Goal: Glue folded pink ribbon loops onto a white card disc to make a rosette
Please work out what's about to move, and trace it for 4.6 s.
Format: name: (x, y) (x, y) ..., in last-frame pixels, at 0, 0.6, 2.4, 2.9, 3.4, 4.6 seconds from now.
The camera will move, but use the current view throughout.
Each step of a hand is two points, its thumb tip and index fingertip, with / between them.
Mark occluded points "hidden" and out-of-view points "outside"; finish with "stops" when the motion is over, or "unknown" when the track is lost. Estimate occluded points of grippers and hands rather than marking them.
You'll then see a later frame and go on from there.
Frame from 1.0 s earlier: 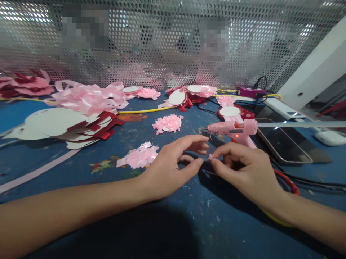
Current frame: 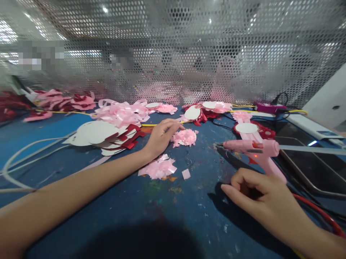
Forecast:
pink hot glue gun: (257, 151) (257, 151) (257, 151) (257, 151) hidden (265, 160)
small pink ribbon piece: (186, 174) (186, 174) (186, 174) hidden hidden (204, 151)
left hand: (180, 125)/(185, 132) (192, 143)/(196, 140) (177, 119)/(181, 121) (192, 186)/(190, 182) (190, 182)/(184, 177) (206, 149)/(196, 135)
right hand: (223, 187)/(241, 201) (218, 191)/(223, 198) unknown

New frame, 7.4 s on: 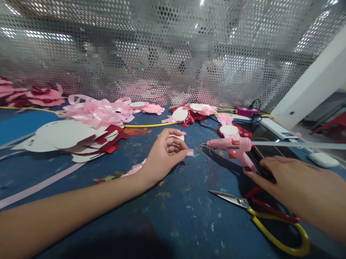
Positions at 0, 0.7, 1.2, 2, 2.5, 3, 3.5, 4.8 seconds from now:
small pink ribbon piece: (190, 153) (199, 171) (200, 170) (201, 179) (200, 186) (203, 180) (206, 174) (172, 135)
left hand: (192, 152)/(181, 138) (198, 170)/(193, 149) (196, 171)/(196, 150) (198, 178)/(203, 162) (196, 185)/(208, 183) (198, 188)/(209, 189) (201, 183)/(211, 164) (175, 136)/(172, 134)
right hand: (250, 173)/(260, 179) (205, 173)/(203, 171) (208, 174)/(206, 177) (204, 179)/(205, 182) (207, 185)/(207, 191) (207, 191)/(213, 202) (210, 176)/(212, 178) (205, 182)/(217, 192)

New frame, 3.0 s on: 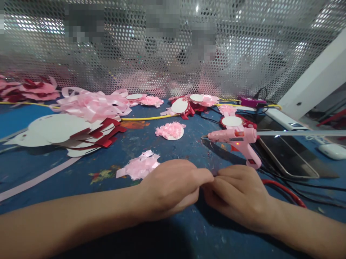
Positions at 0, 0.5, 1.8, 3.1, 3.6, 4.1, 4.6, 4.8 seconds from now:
small pink ribbon piece: (202, 174) (205, 168) (169, 128) (168, 128) hidden hidden hidden hidden
left hand: (196, 184)/(208, 184) (200, 178)/(211, 157) (172, 128)/(169, 127) (168, 127)/(163, 121) (169, 127)/(165, 119) (170, 125)/(168, 122) (164, 120)/(168, 125) (166, 125)/(163, 120)
right hand: (207, 186)/(213, 197) (210, 171)/(211, 172) (205, 177)/(217, 187) (200, 181)/(207, 186) stops

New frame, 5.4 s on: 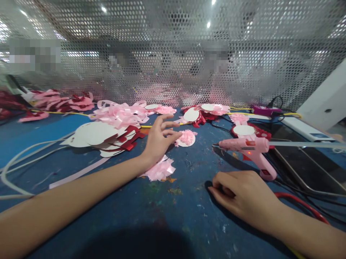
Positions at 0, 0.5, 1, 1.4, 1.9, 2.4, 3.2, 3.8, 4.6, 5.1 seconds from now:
left hand: (182, 133)/(175, 121) (181, 130)/(176, 118) (181, 135)/(173, 109) (180, 129)/(175, 112) (181, 136)/(177, 114) (182, 130)/(182, 123) (194, 150)/(185, 144) (215, 179)/(194, 164) (216, 182)/(202, 166) (213, 179)/(204, 170)
right hand: (212, 186)/(220, 193) (213, 186)/(220, 193) (213, 186)/(219, 192) (212, 186)/(219, 193) (212, 186)/(219, 192) (213, 186)/(219, 192) (212, 183)/(215, 183) (219, 181)/(215, 174) (220, 181)/(219, 184) (225, 174)/(224, 181)

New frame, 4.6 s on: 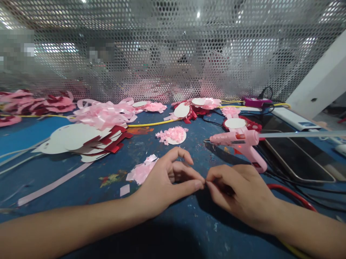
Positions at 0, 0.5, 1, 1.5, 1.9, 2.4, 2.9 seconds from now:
left hand: (204, 184)/(189, 167) (201, 181)/(191, 171) (198, 177)/(191, 169) (197, 176)/(191, 167) (197, 175)/(191, 168) (191, 166)/(185, 159) (193, 173)/(190, 165)
right hand: (209, 180)/(209, 184) (214, 174)/(214, 181) (213, 178)/(211, 185) (212, 178)/(210, 185) (213, 179)/(210, 185) (212, 179)/(210, 185) (209, 176)/(207, 175)

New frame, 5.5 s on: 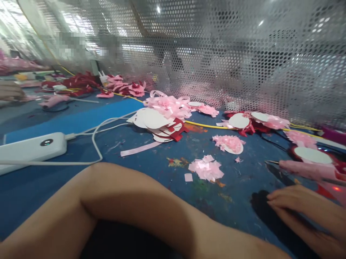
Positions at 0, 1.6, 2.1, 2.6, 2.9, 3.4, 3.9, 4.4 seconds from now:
pink hot glue gun: (322, 175) (322, 175) (322, 175) (322, 175) (322, 175) (322, 175) (299, 160) outside
small pink ribbon piece: (189, 177) (187, 181) (196, 175) (249, 193) (307, 214) (301, 215) (287, 197) (272, 175)

